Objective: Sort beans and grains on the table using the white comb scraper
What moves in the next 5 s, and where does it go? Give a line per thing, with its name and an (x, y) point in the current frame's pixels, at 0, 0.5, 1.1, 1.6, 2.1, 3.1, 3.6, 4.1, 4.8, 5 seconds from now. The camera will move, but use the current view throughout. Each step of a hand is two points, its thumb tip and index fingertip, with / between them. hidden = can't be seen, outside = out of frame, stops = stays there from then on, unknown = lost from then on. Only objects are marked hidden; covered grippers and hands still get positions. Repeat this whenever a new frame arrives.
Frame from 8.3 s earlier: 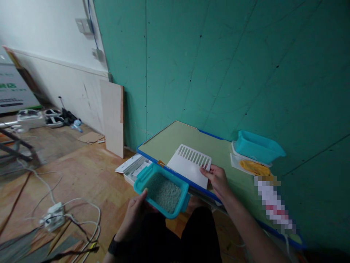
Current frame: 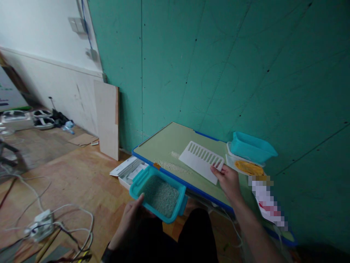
white comb scraper: (202, 161) (203, 172) (200, 164) (188, 167) (187, 158) (173, 154) (171, 158) (175, 158) (195, 146) (189, 148)
teal container of grains: (158, 194) (158, 193) (158, 193) (155, 192) (153, 192) (148, 193) (147, 193) (148, 192) (149, 191) (152, 192)
right hand: (209, 166)/(209, 167) (211, 174)/(211, 176) (206, 169)/(207, 169) (195, 170)/(196, 171) (193, 161)/(195, 163) (178, 155)/(181, 158) (177, 162)/(181, 162) (183, 160)/(186, 160) (200, 149)/(202, 151) (195, 153)/(195, 153)

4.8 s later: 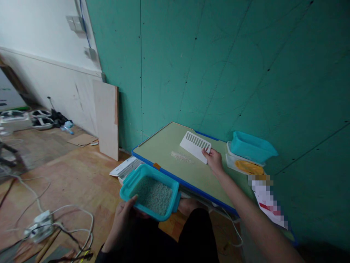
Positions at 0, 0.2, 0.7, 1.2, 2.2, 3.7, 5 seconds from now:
white comb scraper: (196, 146) (189, 148) (181, 154) (199, 154) (195, 163) (204, 175) (178, 154)
teal container of grains: (150, 192) (152, 193) (159, 200) (168, 205) (169, 196) (168, 196) (157, 189)
small pile of white grains: (181, 157) (181, 157) (176, 159) (176, 161) (171, 161) (174, 161) hidden
left hand: (139, 194)/(141, 212) (142, 196)/(144, 213) (147, 200)/(148, 218) (156, 204)/(154, 221) (158, 192)/(160, 208) (156, 191)/(158, 208) (146, 184)/(147, 201)
right hand: (201, 150)/(202, 152) (196, 153)/(196, 154) (190, 161)/(189, 162) (207, 160)/(206, 163) (203, 167)/(204, 168) (215, 179)/(213, 181) (184, 156)/(187, 160)

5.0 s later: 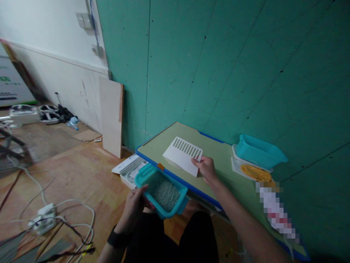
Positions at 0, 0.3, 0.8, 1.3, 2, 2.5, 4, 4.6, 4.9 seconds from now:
white comb scraper: (183, 155) (181, 160) (182, 161) (181, 161) (198, 145) (180, 154) (197, 174) (191, 172) (199, 164)
small pile of white grains: hidden hidden (172, 175) (175, 169) (180, 161) (178, 162) (169, 170) (165, 166) (169, 166)
right hand: (189, 158)/(192, 161) (188, 163)/(190, 167) (189, 164)/(191, 167) (188, 164)/(189, 167) (204, 151)/(205, 152) (188, 161)/(186, 163) (206, 178)/(206, 178) (200, 176)/(200, 177) (205, 169)/(207, 169)

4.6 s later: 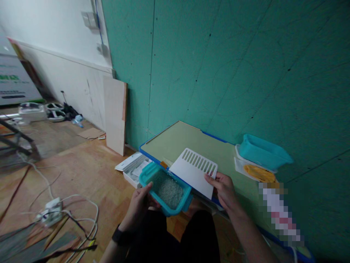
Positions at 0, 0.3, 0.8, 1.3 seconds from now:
white comb scraper: (194, 171) (202, 163) (191, 166) (185, 154)
small pile of white grains: (168, 164) (172, 164) (168, 174) hidden
right hand: (203, 175)/(203, 175) (209, 168)/(210, 168) (198, 172)/(199, 171) (190, 157)/(193, 159)

